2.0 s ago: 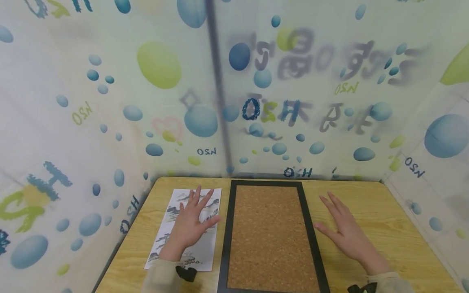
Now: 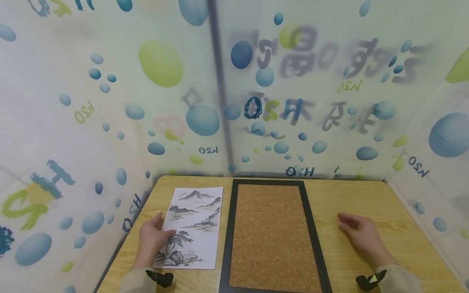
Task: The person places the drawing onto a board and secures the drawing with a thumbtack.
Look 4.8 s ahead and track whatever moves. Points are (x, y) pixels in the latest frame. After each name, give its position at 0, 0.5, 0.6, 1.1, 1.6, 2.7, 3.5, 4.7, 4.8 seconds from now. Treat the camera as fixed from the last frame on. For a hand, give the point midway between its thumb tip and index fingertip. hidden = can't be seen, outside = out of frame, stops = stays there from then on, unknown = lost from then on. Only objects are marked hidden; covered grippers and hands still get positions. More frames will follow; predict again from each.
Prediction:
ink landscape drawing on white paper: (190, 225) (191, 224) (191, 224) (191, 225) (191, 223) (191, 210) (201, 203) (228, 198) (231, 199)
left hand: (162, 223) (163, 226) (164, 227) (162, 227) (161, 226) (159, 214) (169, 206) (196, 201) (199, 201)
right hand: (335, 219) (336, 224) (337, 225) (340, 228) (341, 225) (342, 212) (340, 201) (331, 189) (329, 188)

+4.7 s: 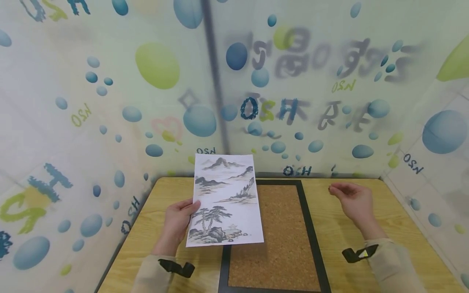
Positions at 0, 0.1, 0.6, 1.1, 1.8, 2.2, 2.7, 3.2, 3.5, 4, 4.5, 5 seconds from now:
ink landscape drawing on white paper: (225, 198) (228, 199) (238, 202) (245, 206) (257, 213) (263, 217) (268, 221) (272, 224) (272, 225) stops
small thumbtack: hidden hidden (323, 184) (315, 181) (305, 179) (298, 180) (295, 179) (291, 181) (286, 182) (281, 183) (276, 185) (274, 188)
left hand: (194, 202) (197, 202) (207, 204) (215, 206) (227, 212) (232, 216) (238, 218) (241, 222) stops
right hand: (327, 187) (325, 187) (319, 184) (312, 182) (302, 179) (296, 179) (292, 179) (288, 181) (284, 182) (278, 182) (274, 183) (272, 186)

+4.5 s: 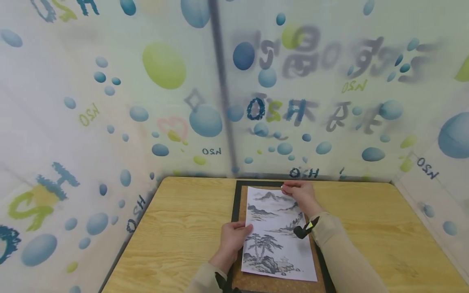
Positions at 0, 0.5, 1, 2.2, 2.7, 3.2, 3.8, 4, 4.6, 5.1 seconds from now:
small thumbtack: (282, 187) (280, 190) (278, 191) (279, 191) (277, 193) stops
right hand: (280, 185) (278, 188) (276, 189) (277, 191) (275, 193) stops

